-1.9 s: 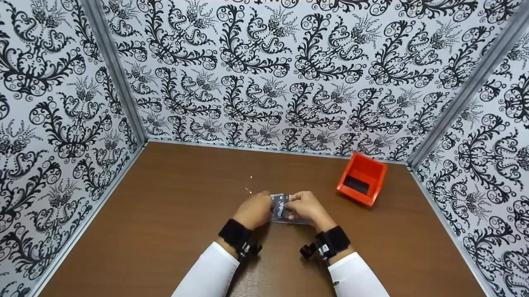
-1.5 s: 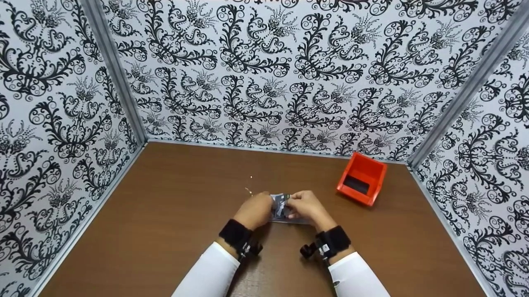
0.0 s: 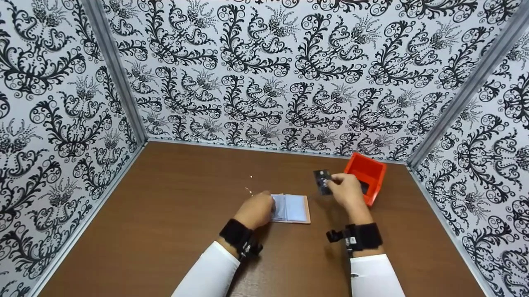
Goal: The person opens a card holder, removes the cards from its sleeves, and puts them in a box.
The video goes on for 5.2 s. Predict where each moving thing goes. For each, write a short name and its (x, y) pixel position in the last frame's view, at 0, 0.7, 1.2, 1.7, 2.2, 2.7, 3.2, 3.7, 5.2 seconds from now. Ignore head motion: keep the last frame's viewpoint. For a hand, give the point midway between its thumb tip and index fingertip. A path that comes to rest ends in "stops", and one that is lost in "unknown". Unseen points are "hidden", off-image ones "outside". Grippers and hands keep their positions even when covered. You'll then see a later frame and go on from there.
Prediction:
black card: (322, 181) (354, 175) (353, 182) (351, 182) (351, 180) (357, 183) stops
right hand: (329, 183) (362, 178) (364, 185) (357, 188) (354, 189) (333, 185) (298, 202) (295, 205) (290, 204)

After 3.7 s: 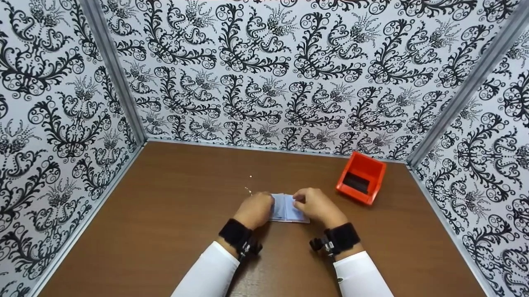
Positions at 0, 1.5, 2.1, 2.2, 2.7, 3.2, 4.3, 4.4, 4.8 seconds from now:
right hand: (295, 205) (289, 204) (283, 211) (284, 211) (288, 208) (296, 200) (300, 201) (296, 200) (288, 204)

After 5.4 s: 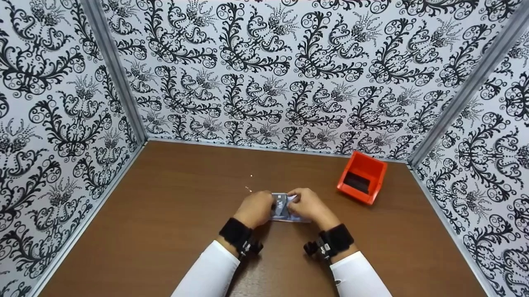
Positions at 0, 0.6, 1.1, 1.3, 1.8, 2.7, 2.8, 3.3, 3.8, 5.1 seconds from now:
black card: (279, 205) (279, 205) (280, 205) (280, 205) (281, 205) (305, 187) (309, 184) (329, 176) (332, 174) (352, 181)
right hand: (290, 204) (288, 204) (288, 202) (286, 203) (285, 206) (313, 187) (317, 184) (336, 177) (340, 175) (359, 187)

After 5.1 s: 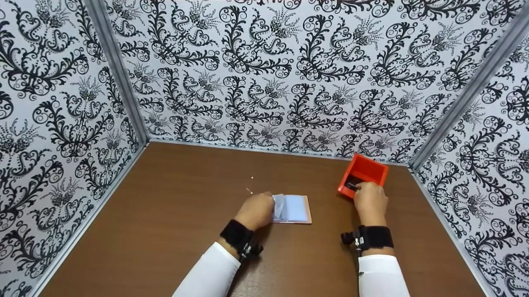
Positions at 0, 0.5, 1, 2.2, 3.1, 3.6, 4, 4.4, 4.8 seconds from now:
right hand: (360, 190) (356, 193) (354, 193) (300, 199) (295, 208) (295, 208) (292, 207) (284, 212) (287, 211)

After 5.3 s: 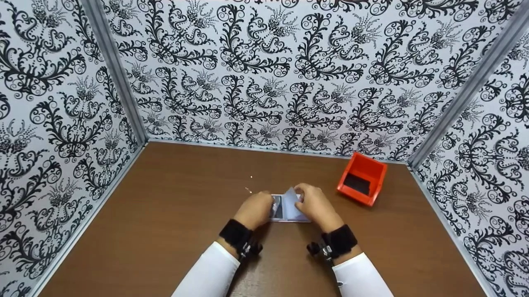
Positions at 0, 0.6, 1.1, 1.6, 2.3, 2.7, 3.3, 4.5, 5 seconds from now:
black card: (277, 208) (277, 208) (277, 208) (277, 208) (280, 206) (281, 206) (281, 205) (344, 174) (361, 178)
right hand: (298, 200) (302, 204) (297, 210) (288, 209) (288, 204) (287, 204) (286, 205) (352, 177) (370, 183)

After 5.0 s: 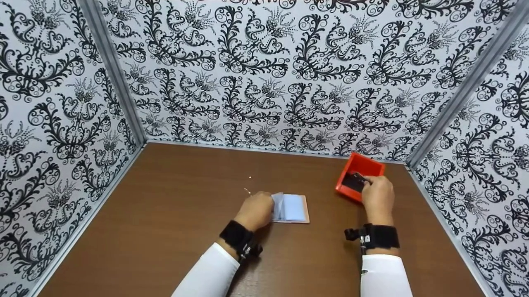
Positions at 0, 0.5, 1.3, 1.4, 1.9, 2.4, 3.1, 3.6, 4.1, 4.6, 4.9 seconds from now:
right hand: (368, 182) (359, 188) (354, 189) (353, 188) (333, 184) (302, 197) (293, 208) (293, 209) (292, 209) (292, 208) (285, 207)

